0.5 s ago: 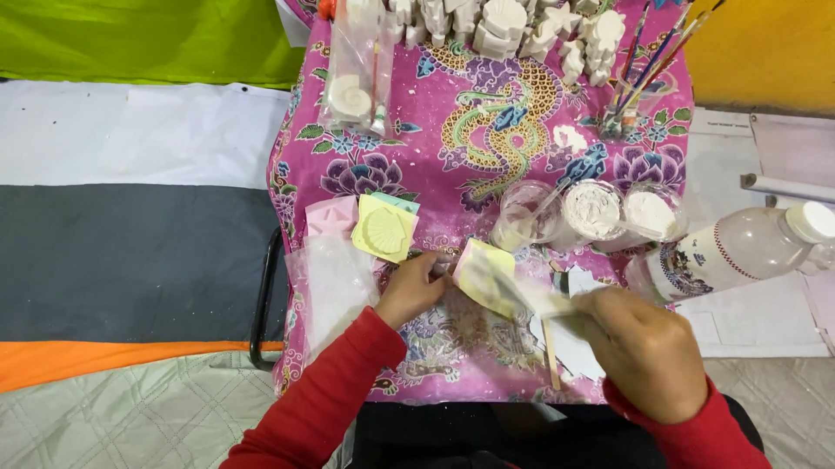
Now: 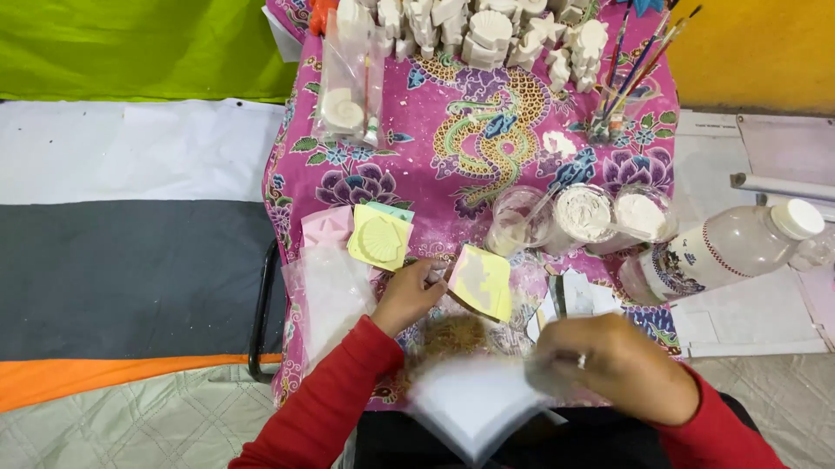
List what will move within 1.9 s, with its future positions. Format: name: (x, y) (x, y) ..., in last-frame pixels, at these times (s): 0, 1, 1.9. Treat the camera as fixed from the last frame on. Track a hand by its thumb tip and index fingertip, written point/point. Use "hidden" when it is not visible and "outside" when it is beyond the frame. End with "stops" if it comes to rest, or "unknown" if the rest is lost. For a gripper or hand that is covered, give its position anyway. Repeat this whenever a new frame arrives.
white paper sheet: (478, 401) (490, 321) (479, 342)
right hand: (554, 372)/(541, 370) (536, 314)/(531, 318) (550, 358)/(542, 361)

